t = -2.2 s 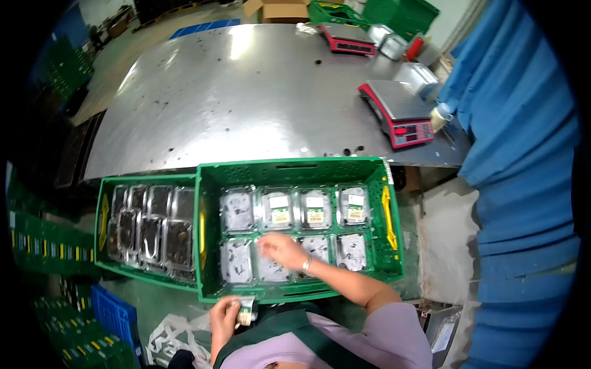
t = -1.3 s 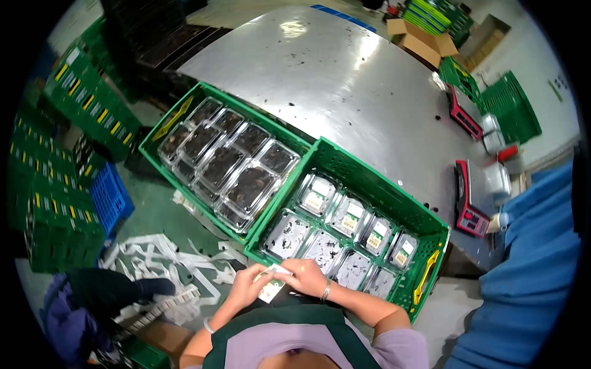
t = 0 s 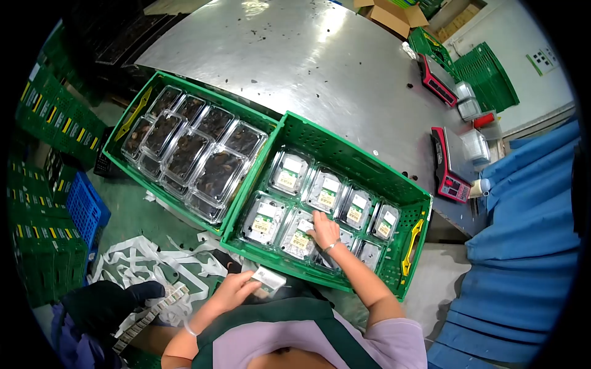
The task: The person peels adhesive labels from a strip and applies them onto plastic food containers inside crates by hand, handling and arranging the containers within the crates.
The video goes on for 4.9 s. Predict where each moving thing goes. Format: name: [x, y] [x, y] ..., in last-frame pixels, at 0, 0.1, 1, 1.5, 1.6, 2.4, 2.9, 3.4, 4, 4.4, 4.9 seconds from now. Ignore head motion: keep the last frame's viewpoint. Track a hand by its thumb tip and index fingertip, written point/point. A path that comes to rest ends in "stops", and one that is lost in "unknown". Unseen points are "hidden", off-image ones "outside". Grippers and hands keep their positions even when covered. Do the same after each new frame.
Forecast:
white strip of adhesive labels: [267, 282] [268, 287] [309, 276] [295, 270] [260, 263] [118, 161] [122, 145] [128, 125] [241, 219] [169, 192] [121, 171]
clear plastic food container: hidden hidden hidden hidden hidden hidden hidden [144, 79] [301, 190] [296, 173] [304, 169]
clear plastic food container: hidden hidden hidden hidden hidden hidden hidden [177, 93] [340, 203] [340, 190] [340, 190]
clear plastic food container: hidden hidden hidden hidden hidden [200, 178] [188, 176] [251, 163] [372, 225] [372, 216] [371, 205]
clear plastic food container: hidden hidden hidden hidden hidden hidden [212, 187] [288, 201] [391, 239] [395, 218] [395, 218]
clear plastic food container: hidden hidden hidden hidden hidden [147, 91] hidden hidden hidden [167, 110] [167, 110]
left hand: [257, 285]/[261, 280] [263, 286]/[268, 281] [312, 269]/[310, 265] [289, 281]/[295, 269] [258, 268]/[263, 258] [139, 93]/[139, 90] [191, 108]/[188, 100] [152, 85]/[146, 78] [333, 168]/[331, 144] [177, 178]/[181, 169] [178, 151]/[181, 142]
right hand: [304, 235]/[313, 224] [299, 240]/[306, 228] [326, 269]/[326, 267] [366, 263]/[375, 253] [366, 247]/[380, 234] [198, 149]/[213, 148] [179, 163]/[193, 162] [257, 172]/[282, 167] [393, 212]/[402, 206] [290, 138]/[295, 131] [224, 117]/[241, 123]

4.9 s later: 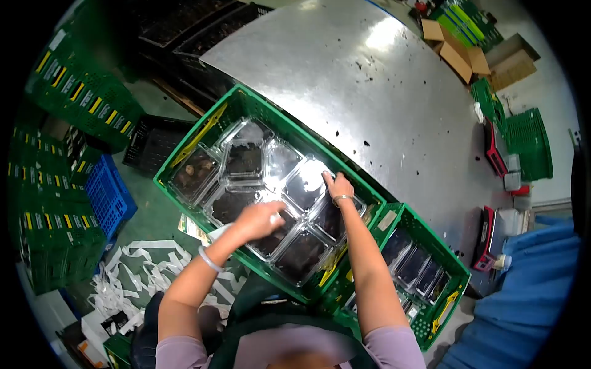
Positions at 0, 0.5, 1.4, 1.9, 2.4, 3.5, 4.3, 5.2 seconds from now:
white strip of adhesive labels: [196, 231] [218, 242] [408, 365] [397, 356] outside [397, 359] [389, 359] [374, 361]
clear plastic food container: hidden hidden [316, 259] [350, 285] stops
clear plastic food container: hidden hidden [394, 309] [404, 311] [392, 323] hidden [379, 301] [379, 301]
clear plastic food container: [307, 184] [334, 168] [403, 311] [412, 318] [405, 310] stops
clear plastic food container: [332, 217] [347, 205] [420, 320] stops
left hand: [281, 222]/[283, 208] [305, 245]/[302, 227] [433, 338]/[426, 330] [432, 351]/[421, 316] outside [403, 351]/[399, 350] [391, 354]/[393, 349] [373, 358]/[375, 351]
right hand: [323, 173]/[336, 180] [367, 170]/[378, 174] [430, 320]/[438, 313] [422, 314]/[429, 307] [406, 318]/[410, 312] [410, 351]/[409, 348] [435, 299]/[445, 288] [442, 277]/[444, 274]

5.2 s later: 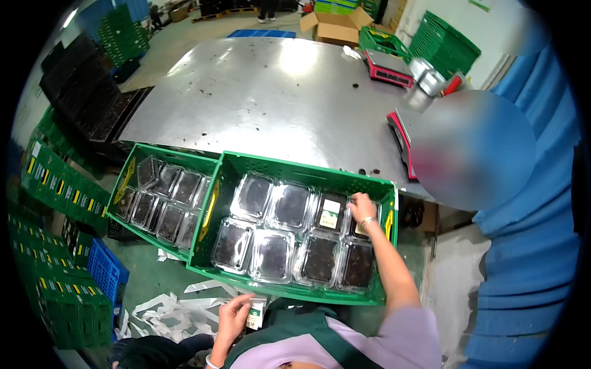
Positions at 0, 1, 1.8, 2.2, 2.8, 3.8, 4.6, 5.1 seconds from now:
white strip of adhesive labels: [256, 313] [232, 305] [208, 303] [209, 298] [227, 311] [245, 310] [276, 311] [260, 292]
left hand: [249, 306]/[251, 298] [228, 297]/[229, 298] [202, 298]/[196, 289] [207, 298]/[206, 292] [226, 306]/[227, 295] [240, 300]/[242, 291] [275, 300]/[278, 296] [255, 288]/[260, 278]
right hand: [349, 204]/[352, 200] [231, 293]/[237, 290] [210, 299]/[210, 289] [208, 282]/[214, 279] [227, 298]/[231, 292] [249, 294]/[250, 285] [293, 289]/[291, 284] [358, 265]/[367, 255]

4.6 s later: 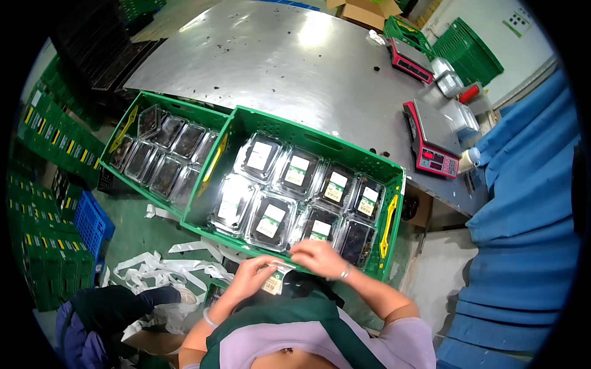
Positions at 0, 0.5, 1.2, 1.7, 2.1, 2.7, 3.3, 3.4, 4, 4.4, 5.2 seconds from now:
white strip of adhesive labels: [274, 280] [260, 257] [150, 309] [124, 310] [73, 242] [94, 161] [109, 148] [107, 145] [138, 145] [193, 146] [64, 184]
clear plastic food container: hidden hidden hidden hidden hidden hidden hidden hidden [125, 128] [243, 158] [253, 149]
clear plastic food container: hidden hidden hidden hidden hidden hidden hidden hidden [155, 126] [285, 172] [298, 167]
clear plastic food container: hidden hidden hidden hidden hidden hidden [201, 154] [196, 146] [259, 148] [341, 181] [340, 180]
clear plastic food container: hidden hidden hidden hidden hidden [231, 161] [223, 168] [220, 159] [288, 182] [372, 195] [374, 191]
left hand: [275, 268]/[278, 264] [255, 253]/[261, 243] [140, 319]/[138, 311] [107, 306]/[102, 302] [56, 234]/[57, 231] [116, 140]/[116, 139] [143, 153]/[143, 148] [142, 153]/[141, 147] [123, 121]/[116, 116] [259, 121]/[260, 105] [101, 164]/[101, 159]
right hand: [295, 258]/[293, 252] [355, 244]/[365, 236] [145, 284]/[154, 291] [163, 295]/[159, 285] [173, 172]/[175, 169] [199, 127]/[208, 127] [189, 126]/[202, 126] [186, 121]/[197, 122] [248, 122]/[273, 113] [351, 156]/[361, 150] [169, 157]/[182, 150]

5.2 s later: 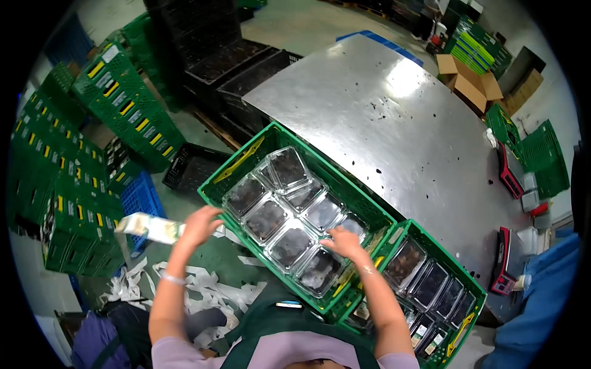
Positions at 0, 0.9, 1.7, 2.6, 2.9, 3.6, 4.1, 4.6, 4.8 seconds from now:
white strip of adhesive labels: [151, 228] [218, 190] [383, 323] [268, 359] outside outside [323, 350] [265, 362] [286, 352]
clear plastic food container: hidden [248, 198] [370, 303] hidden hidden hidden hidden hidden [372, 305]
clear plastic food container: hidden [260, 223] [394, 325] hidden hidden hidden hidden hidden hidden
clear plastic food container: hidden [315, 224] [427, 340] hidden hidden hidden hidden hidden [421, 335]
clear plastic food container: hidden [339, 252] [436, 350] hidden hidden hidden hidden hidden [438, 345]
left hand: [222, 223]/[221, 213] [251, 207]/[247, 195] [424, 323]/[431, 305] [227, 343]/[239, 332] outside/[179, 363] outside [325, 367]/[315, 353] [268, 363]/[266, 354] [286, 348]/[288, 340]
right hand: [320, 242]/[330, 233] [334, 237]/[346, 236] [456, 336]/[467, 327] [317, 328]/[313, 312] outside outside [333, 329]/[335, 325] [324, 340]/[329, 335] [369, 340]/[377, 333]

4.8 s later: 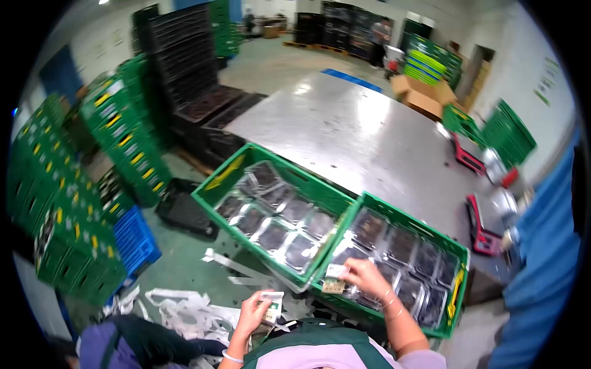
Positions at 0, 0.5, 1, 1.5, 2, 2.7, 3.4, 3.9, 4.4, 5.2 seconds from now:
white strip of adhesive labels: [272, 307] [321, 305] [361, 297] [374, 298] [371, 301] [379, 303] [326, 322] [316, 318] [353, 300] [348, 315]
left hand: [271, 302]/[272, 294] [323, 293]/[323, 287] [363, 291]/[367, 286] [377, 287]/[376, 285] [367, 300]/[368, 295] [372, 305]/[376, 301] [333, 310]/[335, 303] [319, 307]/[321, 299] [349, 299]/[345, 295] [332, 317]/[325, 315]
right hand: [343, 274]/[350, 269] [371, 232]/[382, 216] [402, 240]/[409, 233] [388, 286]/[386, 286] [427, 260]/[436, 246] [447, 266]/[453, 258] [352, 261]/[356, 262] [355, 254]/[364, 249] [380, 263]/[382, 263] [425, 267]/[427, 269]

